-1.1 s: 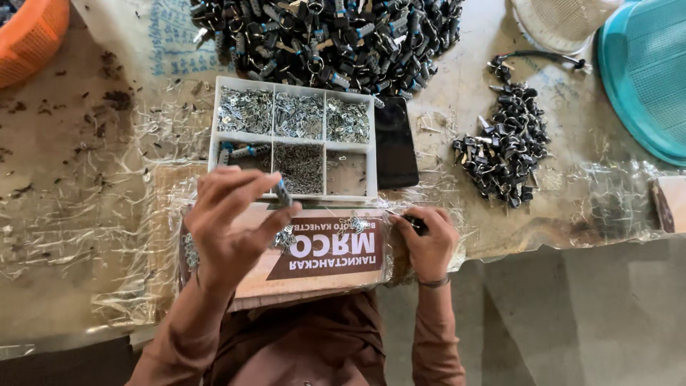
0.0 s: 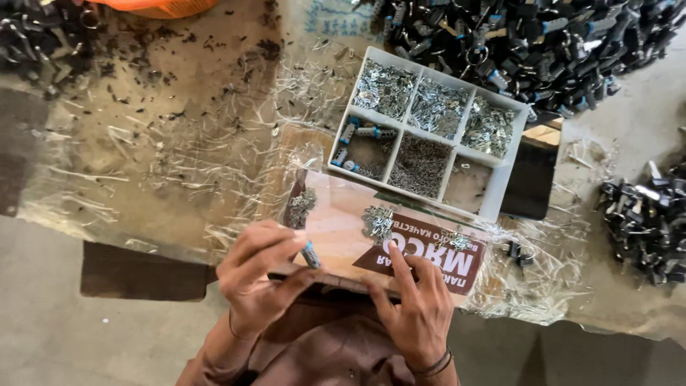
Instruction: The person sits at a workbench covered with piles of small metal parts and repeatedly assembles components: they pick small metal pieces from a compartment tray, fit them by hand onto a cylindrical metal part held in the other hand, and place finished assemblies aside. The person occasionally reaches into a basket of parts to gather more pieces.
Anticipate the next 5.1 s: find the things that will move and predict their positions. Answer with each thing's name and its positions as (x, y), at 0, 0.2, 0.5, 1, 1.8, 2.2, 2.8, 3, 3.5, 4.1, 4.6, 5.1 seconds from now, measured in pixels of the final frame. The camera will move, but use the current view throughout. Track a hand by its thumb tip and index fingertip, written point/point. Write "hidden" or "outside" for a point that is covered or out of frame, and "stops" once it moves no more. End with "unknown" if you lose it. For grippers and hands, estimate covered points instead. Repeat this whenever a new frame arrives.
metal lock cylinder with blue end: (311, 255) (341, 271) (371, 293) (410, 315) (414, 318) (419, 320) (412, 313) (421, 320) (415, 318) (414, 328) (274, 259) (300, 251)
left hand: (321, 267)/(302, 241) (353, 284)/(335, 255) (375, 306)/(370, 275) (404, 329)/(410, 294) (408, 334)/(418, 301) (405, 334)/(424, 308) (409, 331)/(418, 299) (410, 334)/(422, 305) (408, 335)/(414, 302) (406, 339)/(416, 311) (288, 276)/(265, 246) (309, 268)/(289, 238)
right hand: (365, 278)/(393, 242) (363, 292)/(396, 240) (393, 299)/(402, 289) (427, 320)/(438, 320) (425, 315)/(430, 314) (422, 317)/(421, 304) (415, 312)/(430, 298) (423, 330)/(429, 321) (422, 328)/(429, 324) (417, 330)/(426, 318) (296, 255)/(316, 210) (324, 272)/(345, 233)

